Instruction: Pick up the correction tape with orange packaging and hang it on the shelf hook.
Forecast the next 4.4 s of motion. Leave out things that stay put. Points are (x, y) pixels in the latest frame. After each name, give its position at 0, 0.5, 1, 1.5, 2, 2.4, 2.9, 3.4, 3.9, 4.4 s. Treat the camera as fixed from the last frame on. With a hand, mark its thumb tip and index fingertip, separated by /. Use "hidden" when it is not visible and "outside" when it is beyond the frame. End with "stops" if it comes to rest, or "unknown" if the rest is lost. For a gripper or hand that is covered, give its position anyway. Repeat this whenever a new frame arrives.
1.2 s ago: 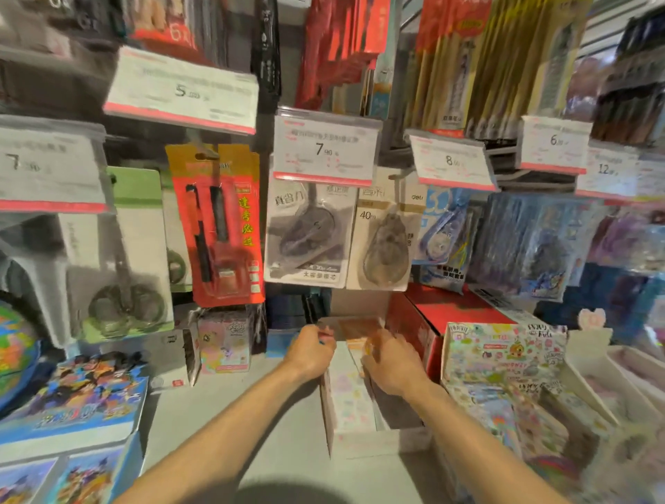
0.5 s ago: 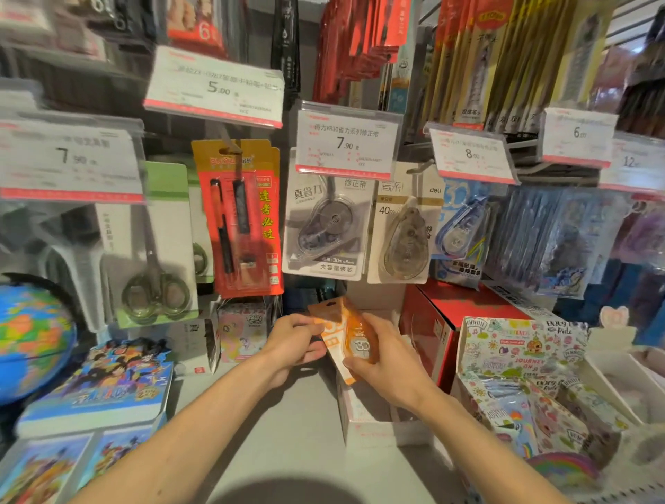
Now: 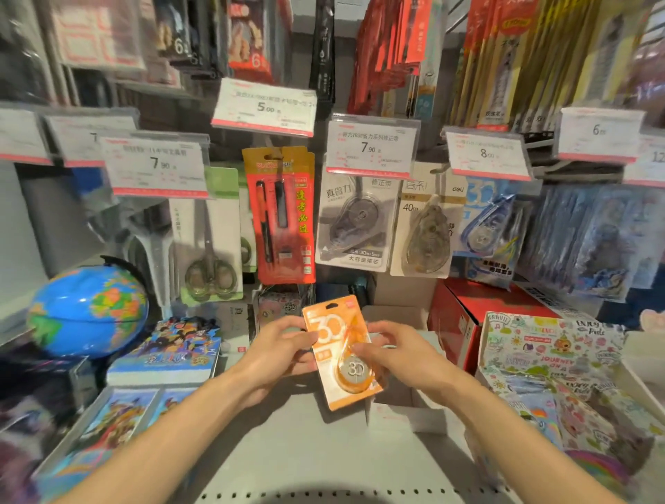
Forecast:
orange correction tape pack: (342, 351) (499, 330) (614, 313) (616, 254) (630, 245) (603, 222) (585, 222) (566, 226) (527, 218) (518, 216)
white 6-yuan price tag: (598, 134) (598, 134) (598, 134) (598, 134) (612, 123) (596, 126) (588, 135) stops
left hand: (318, 337)/(319, 333) (468, 315)/(462, 308) (584, 292)/(575, 287) (600, 222)/(572, 164) (626, 204)/(618, 119) (591, 207)/(601, 125) (576, 217)/(580, 141) (548, 260)/(550, 205) (491, 240)/(482, 247) (481, 256)/(473, 232)
right hand: (354, 344)/(357, 329) (513, 325)/(505, 308) (636, 311)/(619, 292) (649, 258)/(634, 225) (647, 248)/(635, 210) (611, 229)/(622, 199) (600, 229)/(590, 199) (581, 236)/(575, 206) (548, 246)/(544, 214) (537, 250)/(546, 211)

